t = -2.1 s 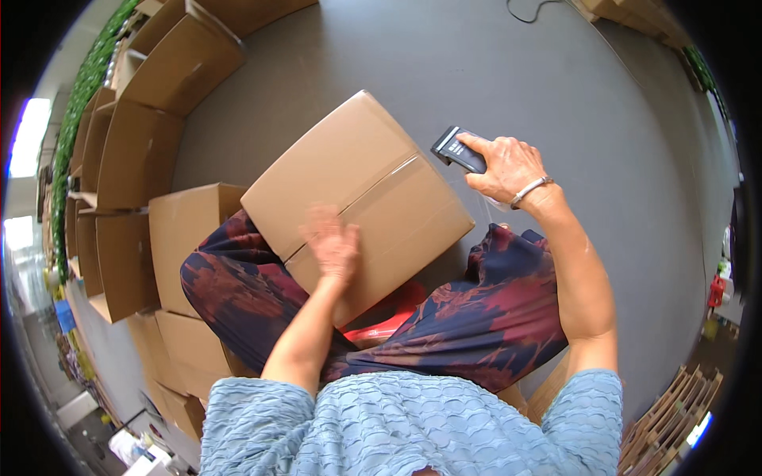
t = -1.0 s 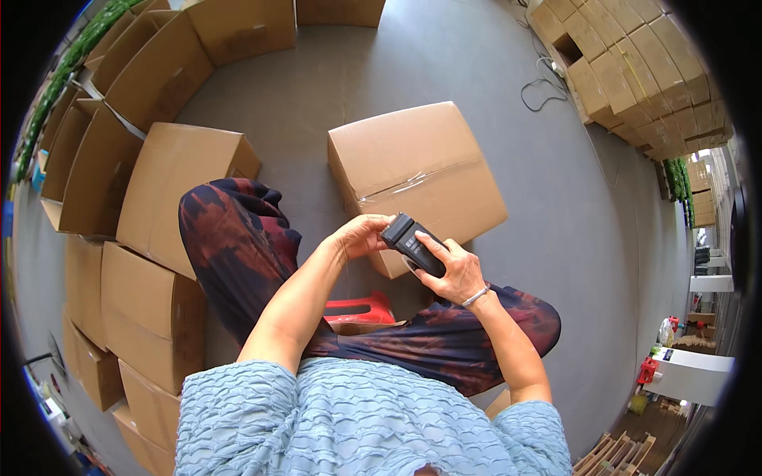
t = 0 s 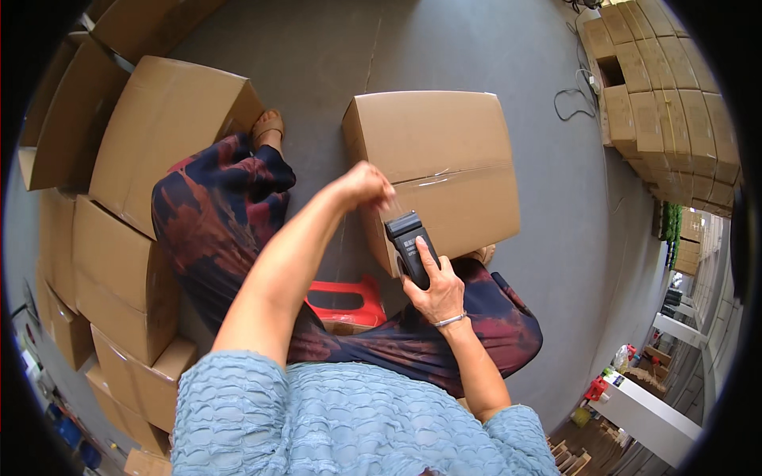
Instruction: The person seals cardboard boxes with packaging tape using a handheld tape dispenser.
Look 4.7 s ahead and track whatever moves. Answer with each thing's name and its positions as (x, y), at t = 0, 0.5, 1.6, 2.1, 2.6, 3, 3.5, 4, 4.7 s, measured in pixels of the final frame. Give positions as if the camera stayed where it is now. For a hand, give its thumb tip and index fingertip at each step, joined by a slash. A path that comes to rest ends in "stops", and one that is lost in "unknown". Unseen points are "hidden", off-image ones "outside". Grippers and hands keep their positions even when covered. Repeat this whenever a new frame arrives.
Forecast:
black tape dispenser with clear tape roll: (411, 248) (388, 179) (379, 177) (400, 283) (413, 272) (432, 292) (457, 284) (488, 237) (498, 228)
taped brown cardboard box: (435, 178) (435, 178) (432, 176) (435, 178) (442, 174) (451, 166) stops
left hand: (389, 188)/(387, 193) (364, 94)/(351, 92) (419, 133)/(425, 112) (415, 142)/(419, 120) (431, 222)/(442, 202) (441, 207)/(452, 190) (435, 178)/(440, 161) (412, 131)/(410, 105) (369, 93)/(376, 81)
right hand: (406, 279)/(418, 238) (381, 207)/(397, 166) (375, 201)/(386, 162) (396, 310)/(405, 272) (408, 294)/(418, 260) (430, 316)/(438, 284) (459, 290)/(462, 265) (493, 249)/(497, 218) (503, 247)/(507, 213)

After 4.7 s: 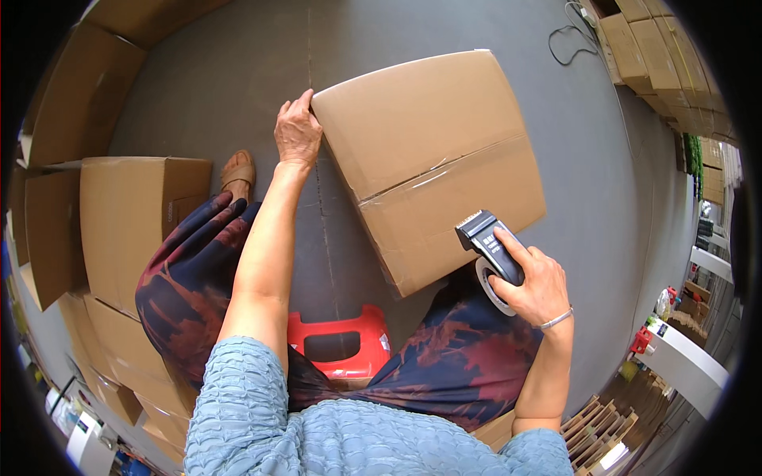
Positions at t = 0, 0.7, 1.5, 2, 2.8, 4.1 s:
black tape dispenser with clear tape roll: (492, 253) (509, 269) (493, 245) (519, 225) (549, 144) (595, 77)
taped brown cardboard box: (431, 170) (452, 180) (464, 184) (446, 193) (440, 163) (405, 86)
left hand: (308, 108)/(312, 90) (363, 160)/(319, 147) (374, 252)/(366, 234) (388, 213)/(362, 197) (370, 206)/(377, 208) (286, 165)/(310, 159)
right hand: (499, 279)/(502, 230) (514, 293)/(522, 246) (493, 277)/(503, 228) (528, 254)/(550, 203) (562, 152)/(553, 146) (608, 92)/(595, 81)

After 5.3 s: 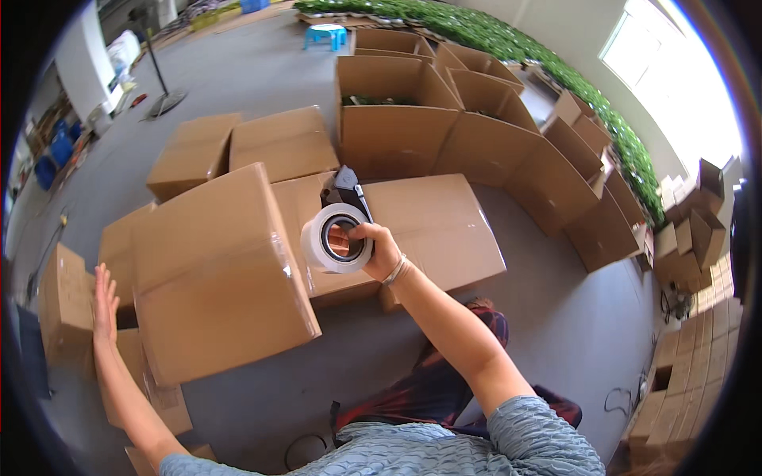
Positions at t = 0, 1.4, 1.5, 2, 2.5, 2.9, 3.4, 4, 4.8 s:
black tape dispenser with clear tape roll: (338, 226) (582, 330) (573, 330) (576, 329) (567, 339) (570, 346) (590, 369) (603, 435) (569, 468)
taped brown cardboard box: (220, 276) (355, 290) stops
cardboard box of green plants: (557, 173) (557, 173) (557, 173) (557, 173) (531, 186) (537, 198) (567, 270) (562, 370) (540, 385)
left hand: (95, 272)/(103, 266) (455, 232)/(462, 211) (463, 204)/(472, 185) (540, 188)/(551, 177) (539, 160)/(541, 159) (533, 178)/(538, 178) (542, 329)/(543, 328) (522, 449)/(526, 446) (472, 413)/(476, 412)
right hand: (354, 230)/(333, 227) (583, 339)/(579, 336) (576, 339)/(570, 336) (583, 336)/(574, 330) (575, 344)/(562, 340) (575, 352)/(567, 349) (592, 381)/(589, 372) (602, 443)/(605, 435) (572, 472)/(570, 469)

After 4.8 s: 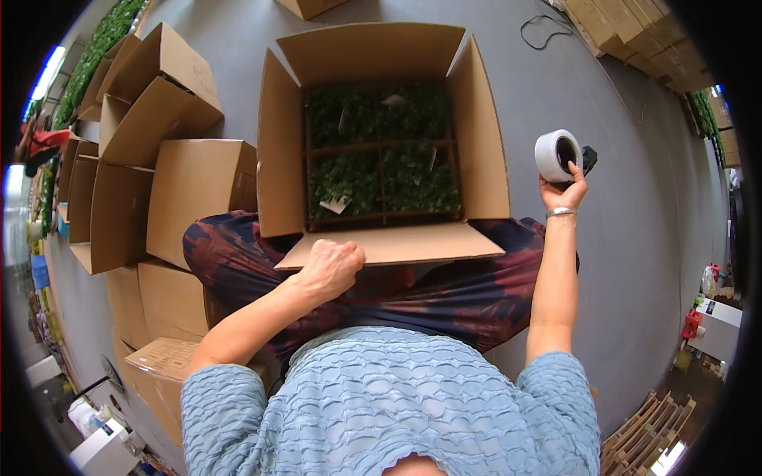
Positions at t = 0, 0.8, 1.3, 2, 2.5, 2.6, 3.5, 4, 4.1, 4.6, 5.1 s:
black tape dispenser with clear tape roll: (563, 157) (443, 149) (435, 152) (384, 48) (406, 102) (408, 102) (367, 83) (359, 123) (358, 124) (369, 88) (355, 120)
cardboard box of green plants: (381, 152) (388, 156) (383, 159) (374, 160) (373, 165) (377, 164) (378, 175) (382, 207) (384, 208) (372, 182) (369, 198)
left hand: (350, 268)/(351, 263) (378, 155)/(365, 130) (388, 171)/(366, 135) (385, 173)/(362, 137) (404, 281)/(415, 234) (382, 235)/(403, 197) (379, 207)/(378, 161) (373, 241)/(379, 205) (376, 240)/(380, 205) (381, 205)/(382, 176) (382, 220)/(375, 195)
right hand: (570, 161)/(567, 155) (448, 155)/(464, 153) (438, 157)/(456, 149) (383, 45)/(391, 47) (410, 106)/(418, 108) (411, 103)/(417, 106) (370, 90)/(385, 89) (367, 136)/(392, 113) (364, 135)/(388, 111) (373, 93)/(385, 86) (358, 121)/(368, 118)

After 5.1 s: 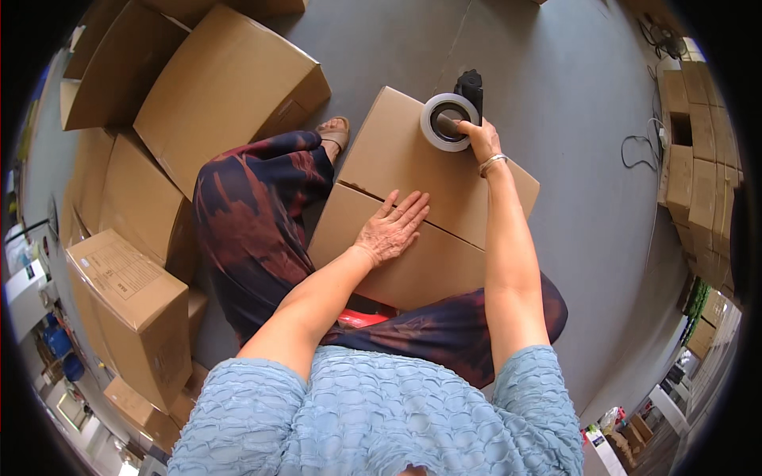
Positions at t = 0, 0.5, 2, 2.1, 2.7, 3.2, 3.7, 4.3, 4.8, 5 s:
black tape dispenser with clear tape roll: (454, 115) (461, 135) (464, 133) (446, 132) (348, 159) (364, 162) (379, 172) (349, 156) (375, 158) (364, 165)
cardboard box of green plants: (419, 208) (428, 225) (416, 206) (417, 201) (422, 216) (426, 211) (415, 202) (425, 215) (429, 217) (432, 214)
left hand: (416, 235)/(425, 208) (411, 254)/(425, 231) (427, 243)/(439, 219) (431, 240)/(444, 216) (456, 238)/(472, 214) (459, 244)/(473, 215) (454, 238)/(460, 222) (458, 241)/(470, 216) (462, 243)/(477, 215) (462, 245)/(478, 216)
right hand: (459, 122)/(465, 122) (465, 150)/(481, 143) (468, 138)/(479, 135) (446, 147)/(467, 133) (320, 151)/(341, 138) (331, 162)/(354, 152) (370, 159)/(389, 135) (330, 148)/(344, 131) (342, 162)/(366, 150) (333, 160)/(358, 148)

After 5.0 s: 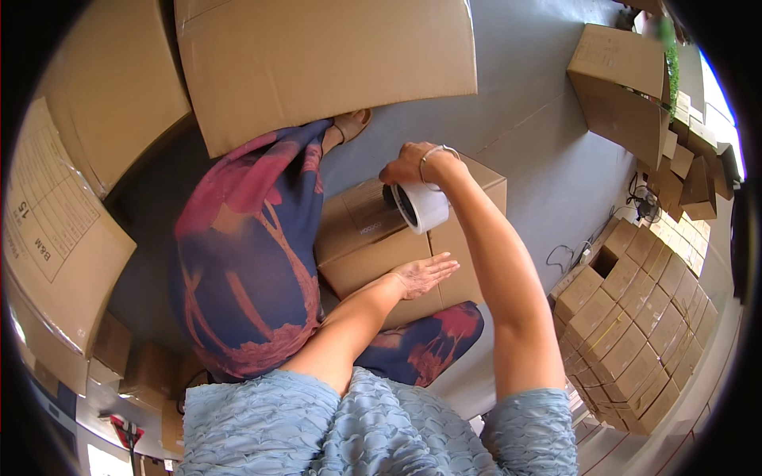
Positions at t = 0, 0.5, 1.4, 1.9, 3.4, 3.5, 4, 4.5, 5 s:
black tape dispenser with clear tape roll: (416, 200) (451, 274) (440, 255) (431, 253) (436, 325) (433, 331) (414, 305) (400, 295) (428, 307)
cardboard box of green plants: (411, 244) (410, 229) (422, 245) (422, 231) (420, 261) (420, 262) (430, 257) (428, 261) (421, 241)
left hand: (425, 284)/(450, 270) (417, 283)/(420, 275) (422, 307)/(413, 306) (410, 176)/(389, 174) (428, 265)/(448, 253) (427, 263)/(447, 251) (426, 255)/(448, 244) (397, 301)/(398, 288) (426, 265)/(423, 248)
right hand: (392, 177)/(412, 172) (452, 303)/(459, 260) (439, 281)/(445, 242) (432, 283)/(436, 241) (434, 344)/(438, 318) (433, 348)/(437, 327) (407, 318)/(419, 299) (395, 292)/(393, 284) (418, 319)/(431, 301)

